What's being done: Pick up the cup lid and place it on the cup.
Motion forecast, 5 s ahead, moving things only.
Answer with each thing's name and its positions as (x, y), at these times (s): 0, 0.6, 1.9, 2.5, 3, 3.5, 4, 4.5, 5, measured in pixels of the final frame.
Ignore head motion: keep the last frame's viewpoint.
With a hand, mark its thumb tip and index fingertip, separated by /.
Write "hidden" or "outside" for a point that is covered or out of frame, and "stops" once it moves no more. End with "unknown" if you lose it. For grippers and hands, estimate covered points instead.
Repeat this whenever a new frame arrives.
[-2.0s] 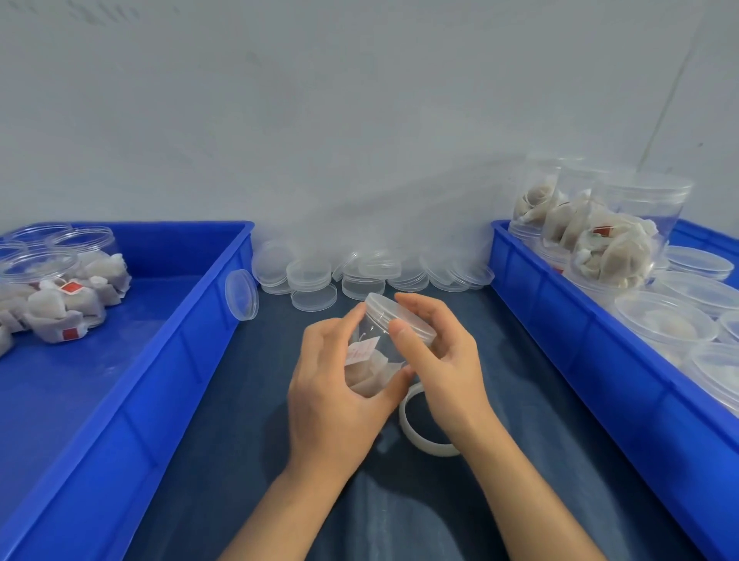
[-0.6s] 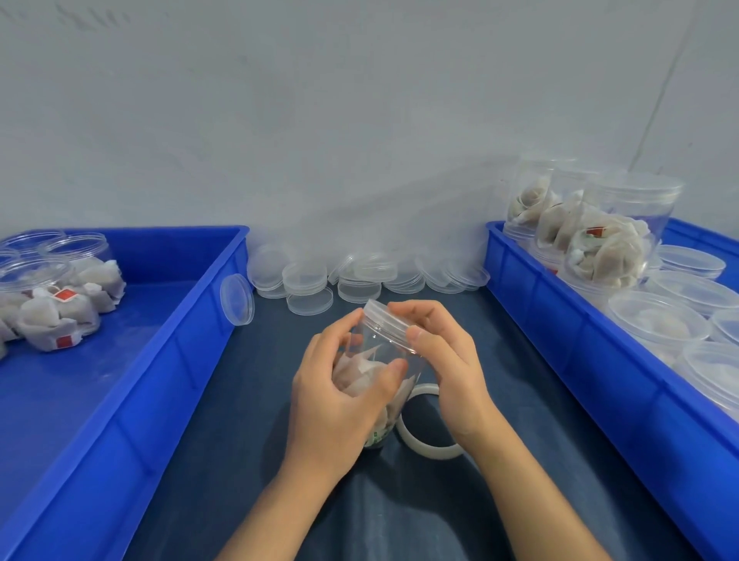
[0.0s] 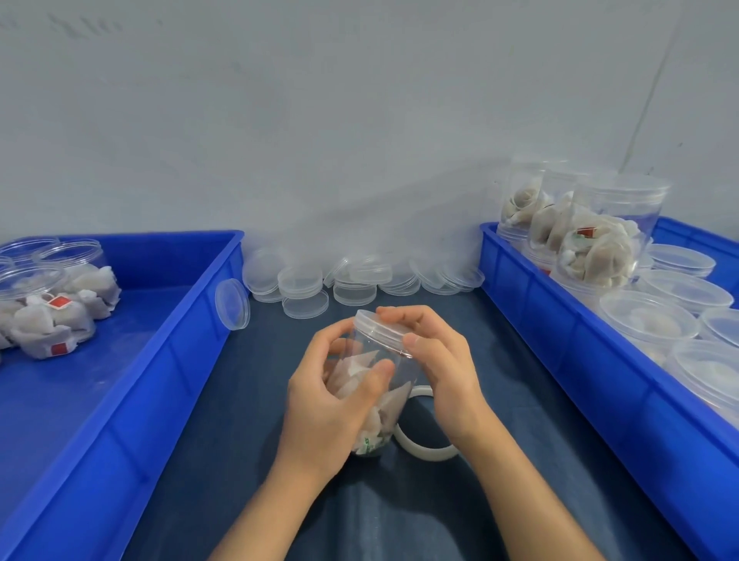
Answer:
clear plastic cup of tea bags: (371, 387) (365, 380) (360, 370) (371, 399) (357, 377) (358, 371) (366, 380) (369, 370) (358, 364)
clear round cup lid: (387, 331) (376, 322) (378, 324) (392, 340) (364, 316) (377, 321) (391, 328) (380, 330) (356, 322)
left hand: (384, 366)/(362, 326) (373, 357)/(347, 318) (391, 366)/(350, 310) (387, 375)/(372, 337) (357, 345)/(342, 316) (403, 375)/(351, 310) (415, 391)/(374, 316) (402, 386)/(377, 317) (395, 375)/(342, 321)
right hand: (405, 338)/(384, 321) (412, 330)/(391, 310) (390, 328)/(380, 318) (389, 342)/(373, 319) (402, 322)/(387, 295) (379, 334)/(373, 310) (376, 336)/(383, 301) (349, 350)/(370, 309) (427, 352)/(406, 331)

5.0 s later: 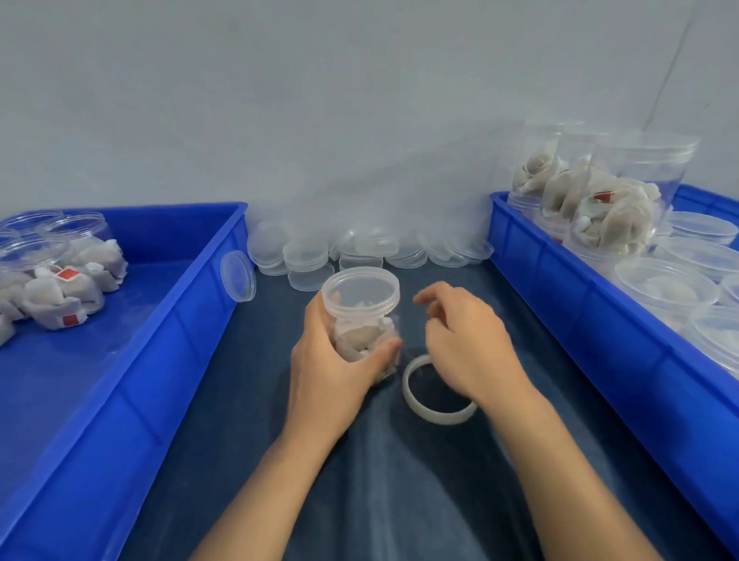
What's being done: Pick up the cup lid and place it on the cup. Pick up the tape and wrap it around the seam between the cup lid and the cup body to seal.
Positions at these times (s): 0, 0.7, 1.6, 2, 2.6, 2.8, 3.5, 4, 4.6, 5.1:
roll of clear tape: (440, 389) (444, 334) (428, 326) (423, 338) (424, 341) (429, 338) stops
left hand: (401, 343)/(347, 290) (399, 327)/(355, 276) (401, 325)/(395, 298) (380, 321)/(390, 308) (384, 324)/(390, 322) (395, 329)/(396, 318) (398, 333)/(399, 332) (396, 333)/(403, 330) stops
right hand: (434, 321)/(412, 301) (454, 302)/(440, 301) (448, 288)/(432, 279) (431, 293)/(415, 288) (430, 298)/(414, 291) (440, 297)/(420, 287) (437, 301)/(418, 299) (439, 298)/(421, 294) stops

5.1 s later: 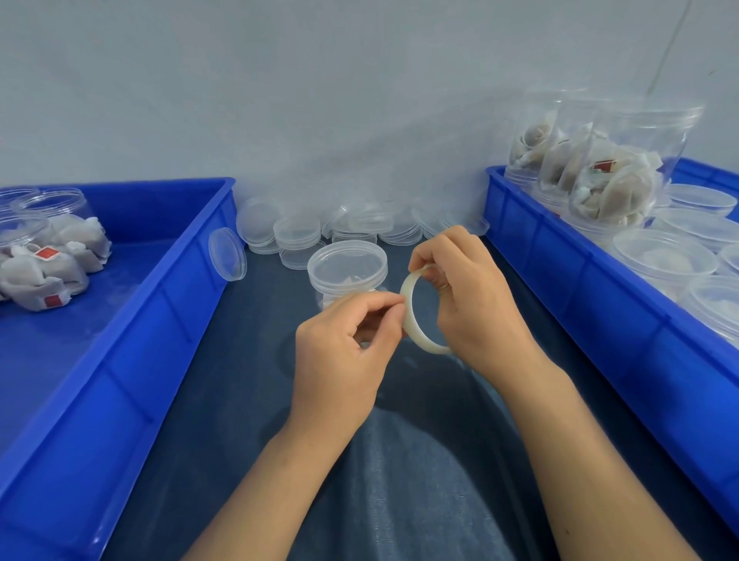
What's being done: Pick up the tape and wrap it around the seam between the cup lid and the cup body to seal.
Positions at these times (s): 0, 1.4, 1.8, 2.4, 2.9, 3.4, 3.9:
roll of clear tape: (430, 310) (432, 331) (439, 323) (449, 340) stops
left hand: (394, 309)/(401, 301) (394, 334)/(391, 339) (400, 321)/(404, 314) (409, 330)/(419, 321) (411, 335)/(417, 323) (408, 334)/(419, 334) (411, 334)/(417, 333)
right hand: (438, 273)/(418, 268) (425, 295)/(405, 298) (433, 285)/(415, 288) (430, 302)/(416, 311) stops

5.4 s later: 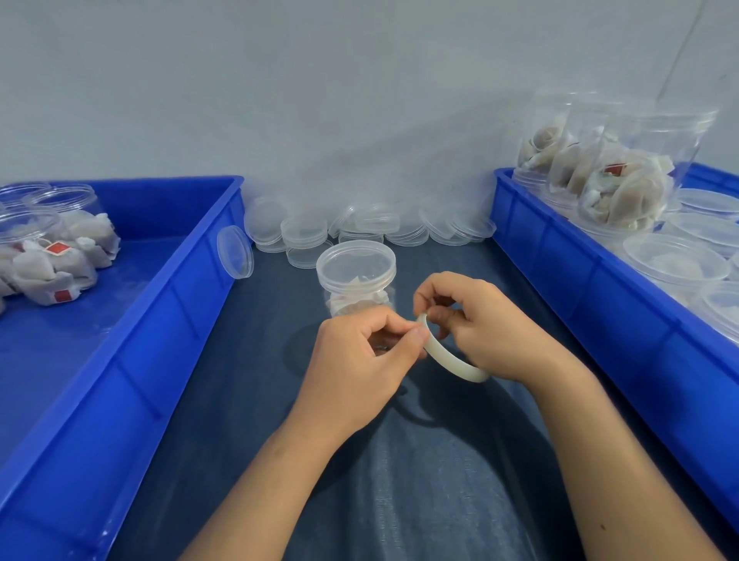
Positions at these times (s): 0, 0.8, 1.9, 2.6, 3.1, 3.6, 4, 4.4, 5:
roll of clear tape: (455, 347) (457, 349) (475, 349) (415, 340) (416, 352) (412, 350) stops
left hand: (417, 332)/(421, 337) (415, 332)/(422, 337) (433, 310)/(430, 302) (390, 289)/(377, 305) (398, 303)/(386, 318) (396, 300)/(386, 317) (398, 304)/(386, 319) (396, 300)/(383, 317) (393, 299)/(383, 316)
right hand: (435, 310)/(420, 318) (436, 313)/(422, 322) (406, 332)/(388, 328) (434, 245)/(411, 289) (424, 263)/(430, 304) (436, 251)/(416, 292) (432, 250)/(433, 299) (436, 249)/(431, 298) (441, 252)/(459, 304)

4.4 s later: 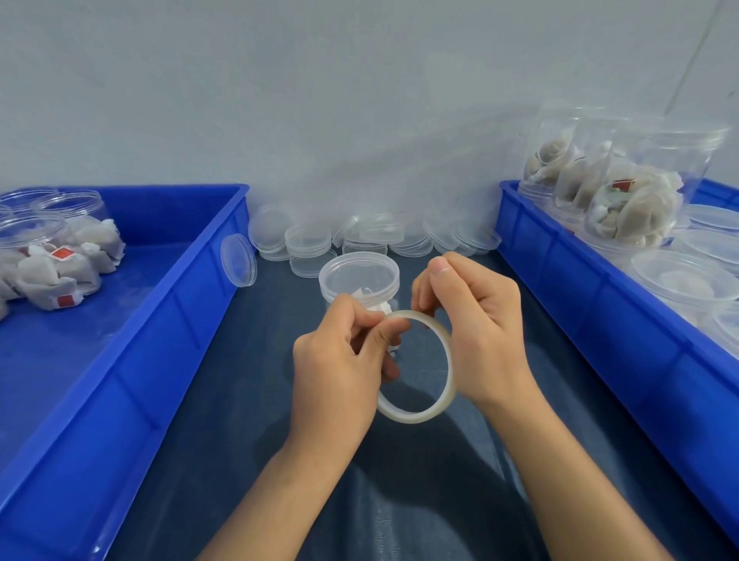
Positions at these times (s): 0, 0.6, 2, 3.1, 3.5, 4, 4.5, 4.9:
roll of clear tape: (413, 367) (413, 365) (387, 375) (362, 395) (357, 381) (351, 400) stops
left hand: (399, 314)/(385, 331) (396, 314)/(385, 330) (398, 325)/(381, 335) (385, 347)/(369, 354) (371, 330)/(355, 342) (381, 352)/(363, 357) (396, 347)/(372, 356) (386, 346)/(375, 353)
right hand: (441, 264)/(435, 314) (446, 267)/(464, 320) (422, 318)/(409, 318) (399, 344)/(406, 359) (408, 317)/(412, 336) (401, 355)/(397, 356) (394, 342)/(390, 355) (391, 344)/(395, 365)

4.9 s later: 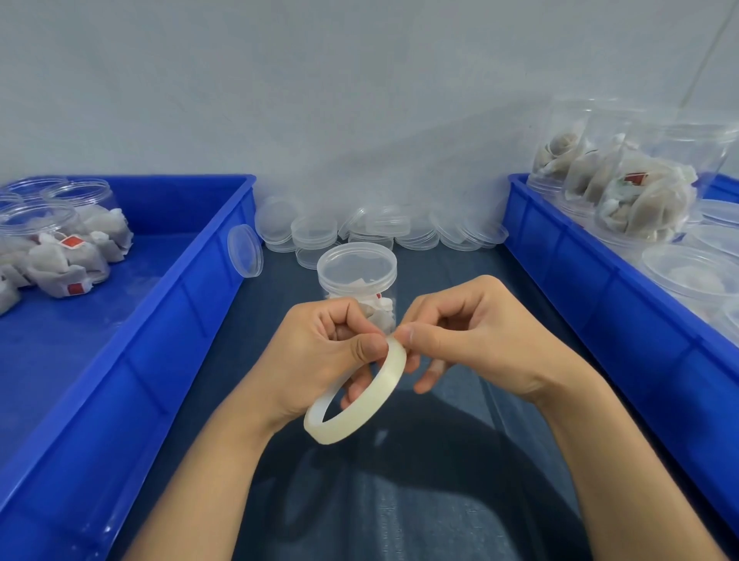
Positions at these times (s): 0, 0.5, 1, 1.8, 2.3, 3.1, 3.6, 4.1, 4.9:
roll of clear tape: (356, 390) (354, 391) (364, 396) (359, 391) (356, 389) (354, 390) (370, 349) (366, 358) (359, 375)
left hand: (393, 335)/(382, 343) (397, 337)/(378, 339) (408, 333)/(382, 336) (401, 337)/(380, 339) (397, 336)/(377, 347) (394, 342)/(381, 350) (369, 290)/(349, 311) (370, 301)/(355, 319) (379, 321)/(357, 334)
right hand: (398, 334)/(401, 355) (391, 338)/(399, 356) (396, 330)/(407, 354) (395, 334)/(405, 354) (396, 333)/(399, 352) (393, 333)/(398, 355) (405, 314)/(395, 299) (393, 325)/(399, 317) (403, 324)/(396, 324)

